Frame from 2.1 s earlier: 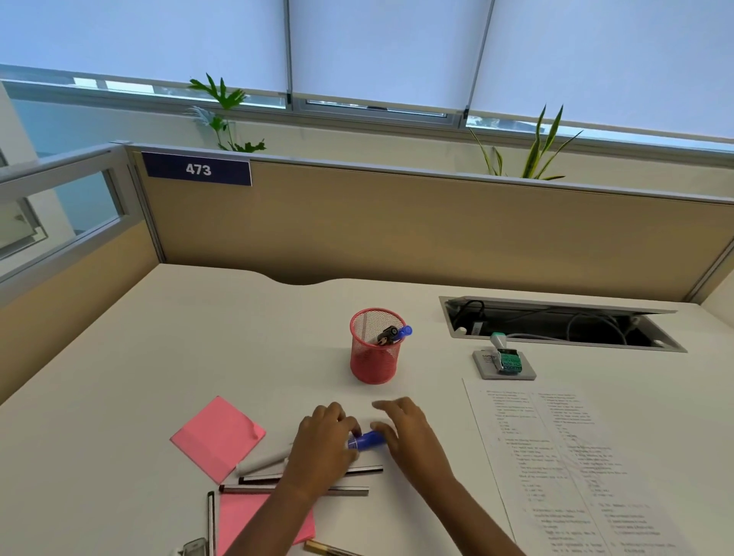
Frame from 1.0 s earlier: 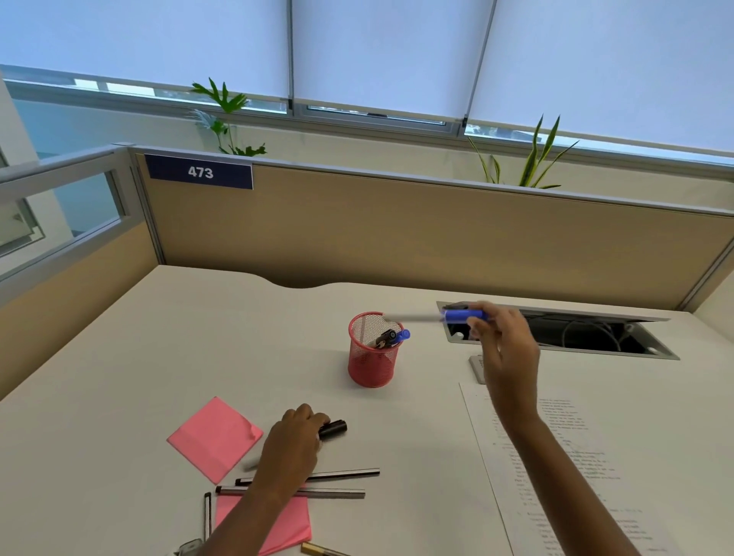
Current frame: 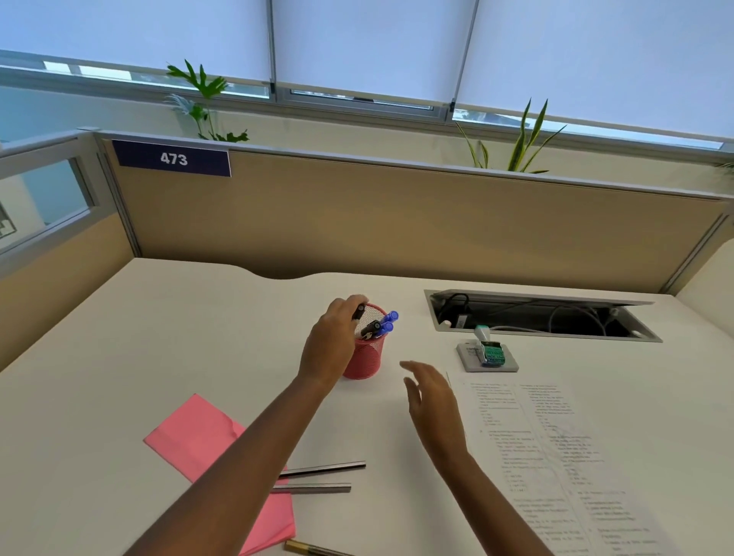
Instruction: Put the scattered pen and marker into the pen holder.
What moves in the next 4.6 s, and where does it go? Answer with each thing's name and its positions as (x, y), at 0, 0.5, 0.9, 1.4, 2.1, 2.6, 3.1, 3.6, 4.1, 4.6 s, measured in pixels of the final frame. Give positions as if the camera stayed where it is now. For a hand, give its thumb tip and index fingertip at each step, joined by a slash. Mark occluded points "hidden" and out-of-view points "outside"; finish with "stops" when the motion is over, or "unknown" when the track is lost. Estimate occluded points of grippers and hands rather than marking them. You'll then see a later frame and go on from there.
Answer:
white marker with black cap: (357, 318) (355, 333) stops
pair of silver pens: (294, 480) (294, 480) (282, 481) (309, 457) (398, 287) (372, 322) stops
gold and black pen: (321, 551) (321, 551) (321, 551) (321, 551) (321, 551) (321, 551) (321, 551) (321, 551) (359, 537) (391, 517)
silver pen with black tip: (192, 534) (192, 534) (192, 534) (192, 534) (192, 534) (192, 534) (192, 534) (192, 534) (192, 534) outside
left hand: (349, 314)/(361, 294) (308, 406)/(328, 394) (310, 553)/(318, 503) (319, 523)/(327, 498) (347, 383)/(331, 329) (333, 419)/(315, 434) (334, 433)/(309, 446) (326, 447)/(316, 408) (241, 501)/(249, 496) (207, 490)/(183, 488)
right hand: (407, 381)/(401, 363) (394, 454)/(387, 430) (345, 480)/(338, 453) (362, 466)/(353, 457) (445, 281)/(439, 270) (403, 309)/(389, 303) (390, 374)/(388, 335) (396, 504)/(386, 496) outside (431, 542)/(432, 554)

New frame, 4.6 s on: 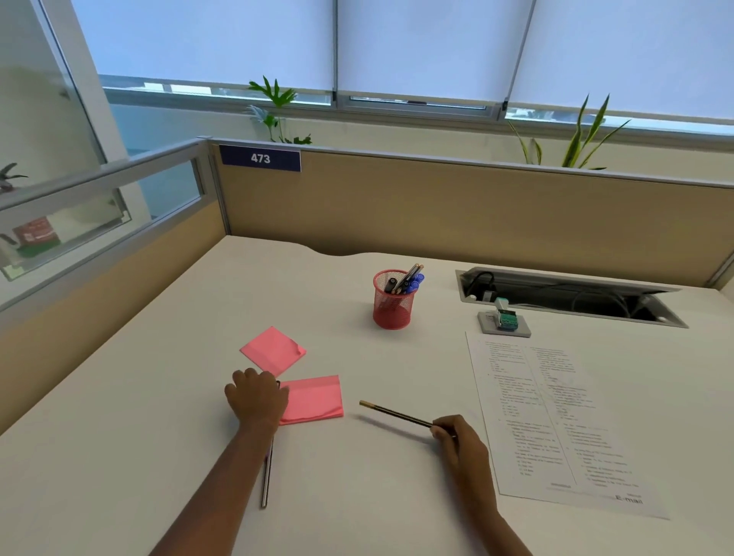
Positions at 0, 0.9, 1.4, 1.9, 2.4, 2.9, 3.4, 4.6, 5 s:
gold and black pen: (407, 417) (371, 337) (376, 341) (377, 326) (403, 289) (414, 258) hidden hidden hidden
silver pen with black tip: (271, 446) (368, 348) (376, 350) (378, 332) (412, 299) (418, 264) hidden hidden hidden
white marker with blue cap: (244, 429) (244, 429) (244, 429) (244, 429) (244, 429) (244, 429) (244, 429) (240, 466) (243, 468)
clear lead case with purple cap: (257, 418) (257, 418) (257, 418) (257, 418) (257, 418) (257, 418) (257, 418) (257, 418) (263, 435)
left hand: (282, 380)/(266, 379) (350, 326)/(354, 317) (358, 323)/(360, 321) (358, 315)/(358, 312) (361, 317)/(370, 318) (367, 357)/(357, 387) (372, 387)/(356, 392) (252, 390)/(244, 380) (261, 399)/(257, 395)
right hand: (434, 431)/(432, 433) (393, 360)/(389, 353) (397, 363)/(391, 354) (414, 348)/(411, 345) (434, 295)/(433, 289) (424, 249)/(423, 248) (405, 257)/(407, 242) (251, 419)/(262, 400) (250, 428)/(262, 398)

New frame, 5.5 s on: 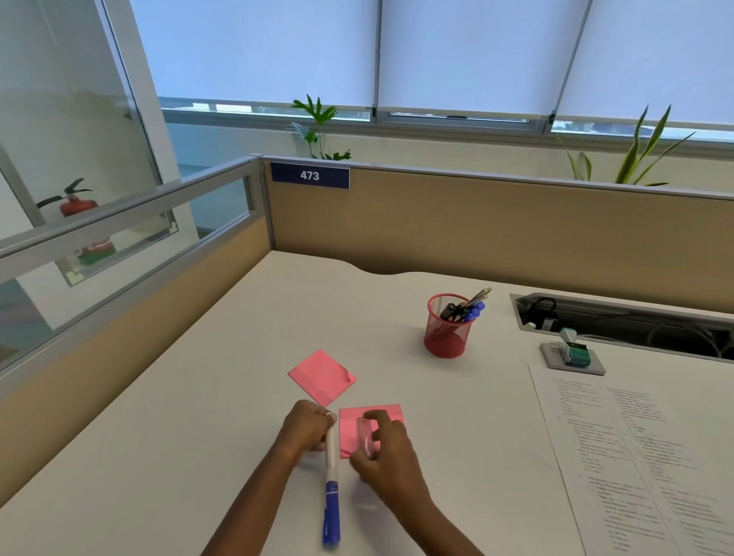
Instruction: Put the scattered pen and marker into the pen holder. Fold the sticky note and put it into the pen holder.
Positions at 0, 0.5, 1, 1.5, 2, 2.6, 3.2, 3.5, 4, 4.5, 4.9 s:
white marker with blue cap: (333, 479) (419, 406) (500, 347) (528, 291) (488, 283) (486, 277) stops
clear lead case with purple cap: (366, 440) (445, 419) (451, 427) (451, 427) (451, 427) (451, 427) (458, 394) (496, 320) (474, 305) (466, 316) (466, 316)
left hand: (333, 414)/(335, 425) (386, 369)/(392, 371) (448, 338)/(449, 340) (481, 311)/(442, 280) (457, 292)/(442, 284) (431, 337)/(417, 318) (460, 324)/(433, 293) (458, 323)/(431, 306) (451, 320)/(428, 299) (439, 329)/(419, 307) (390, 424)/(388, 382)
right hand: (353, 447)/(361, 412) (434, 423)/(439, 399) (512, 354)/(505, 353) (523, 297)/(525, 297) (476, 281)/(483, 283) (476, 351)/(479, 341) (462, 402)/(467, 388) (501, 324)/(504, 313) (472, 303)/(473, 296) (473, 315)/(471, 313) (425, 399)/(418, 392)

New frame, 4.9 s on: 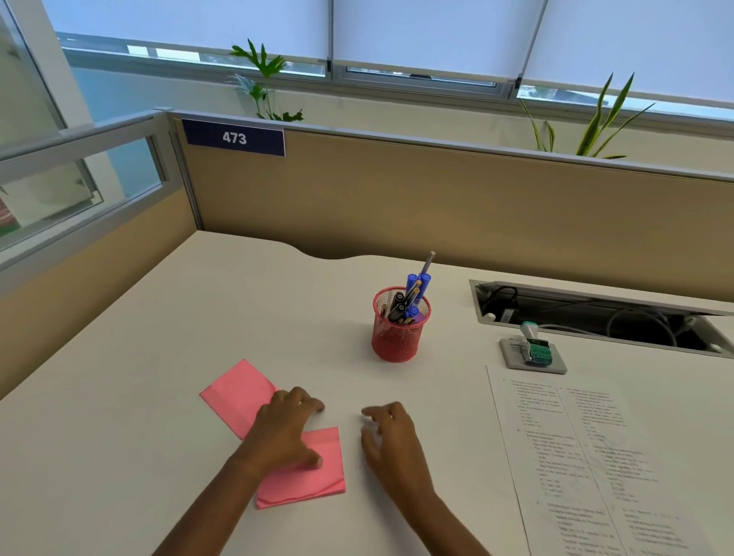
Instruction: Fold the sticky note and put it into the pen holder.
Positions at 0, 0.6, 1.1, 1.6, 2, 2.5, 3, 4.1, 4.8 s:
pink sticky note: (302, 468) (338, 460) (448, 350) (448, 315) (428, 302) (418, 301) stops
left hand: (325, 452)/(325, 397) (351, 437)/(343, 420) (395, 313)/(381, 286) (413, 314)/(391, 276) (404, 296)/(391, 284) (400, 292)/(392, 285) (392, 299)/(390, 284) (388, 302)/(389, 292) (390, 309)/(389, 283)
right hand: (365, 426)/(360, 410) (357, 448)/(354, 434) (469, 346)/(462, 343) (474, 310)/(465, 308) (448, 297)/(438, 296) (443, 291)/(426, 288) (442, 297)/(428, 286) (448, 280)/(429, 281) (452, 283)/(437, 274)

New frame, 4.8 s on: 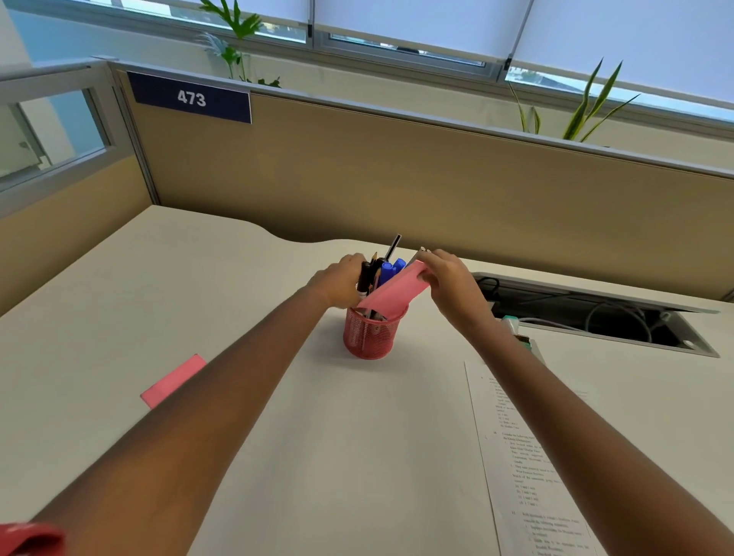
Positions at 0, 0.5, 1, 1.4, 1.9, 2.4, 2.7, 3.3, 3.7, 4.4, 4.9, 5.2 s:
pink sticky note: (396, 290) (419, 290) (441, 284) (440, 278) (429, 291) (418, 301) (403, 295) (390, 292) stops
left hand: (364, 301)/(364, 272) (394, 316)/(355, 246) (400, 296)/(362, 242) (393, 291)/(368, 244) (391, 312)/(398, 240) (393, 310)/(397, 246) (390, 309)/(397, 248) (357, 280)/(362, 255) (369, 301)/(356, 266) (369, 275)/(376, 268) (377, 250)/(390, 260) (369, 256)/(388, 258)
right hand: (432, 274)/(416, 263) (453, 290)/(443, 281) (468, 289)/(461, 281) (466, 283)/(457, 274) (459, 290)/(451, 276) (452, 286)/(436, 283) (435, 272)/(410, 268) (419, 269)/(397, 253) (416, 263)/(402, 249) (409, 266)/(401, 253) (409, 278)/(389, 251) (416, 267)/(390, 257)

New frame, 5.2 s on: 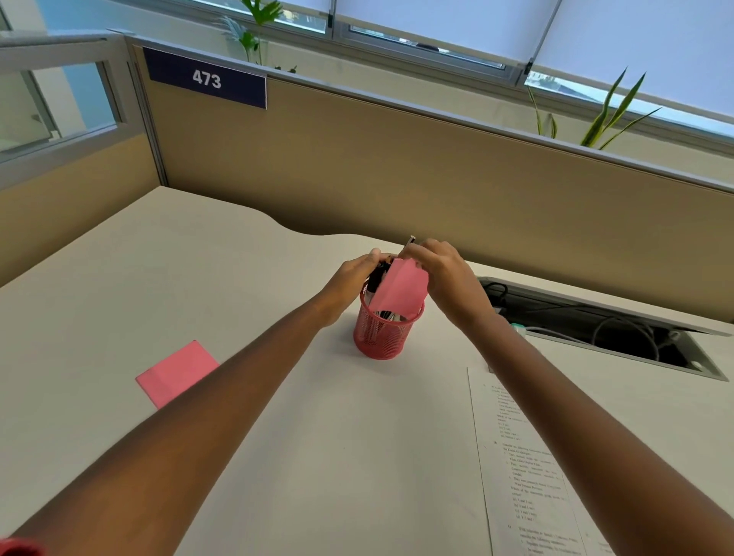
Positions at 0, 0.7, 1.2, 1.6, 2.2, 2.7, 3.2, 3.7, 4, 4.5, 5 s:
pink sticky note: (400, 288) (405, 295) (407, 301) (398, 293) (406, 303) (402, 303) (392, 319) (399, 324) stops
pink sticky note with curled corner: (180, 374) (180, 374) (180, 374) (180, 374) (180, 374) (180, 374) (180, 374) (180, 374) (180, 374) (165, 397) (347, 380)
left hand: (379, 252)/(397, 256) (393, 298)/(391, 274) (382, 297)/(387, 275) (389, 290)/(388, 276) (411, 276)/(393, 264) (414, 336)/(385, 279) (411, 335)/(383, 281) (371, 355)/(345, 297) (266, 416)/(253, 356) (214, 460)/(204, 426) (319, 315)/(337, 300)
right hand: (426, 267)/(400, 255) (407, 287)/(405, 269) (397, 286)/(388, 270) (397, 289)/(404, 241) (426, 286)/(412, 268) (422, 286)/(399, 272) (405, 316)/(388, 299) (394, 399)/(387, 372) (370, 434)/(363, 415) (379, 449)/(364, 430) (372, 372)/(381, 343)

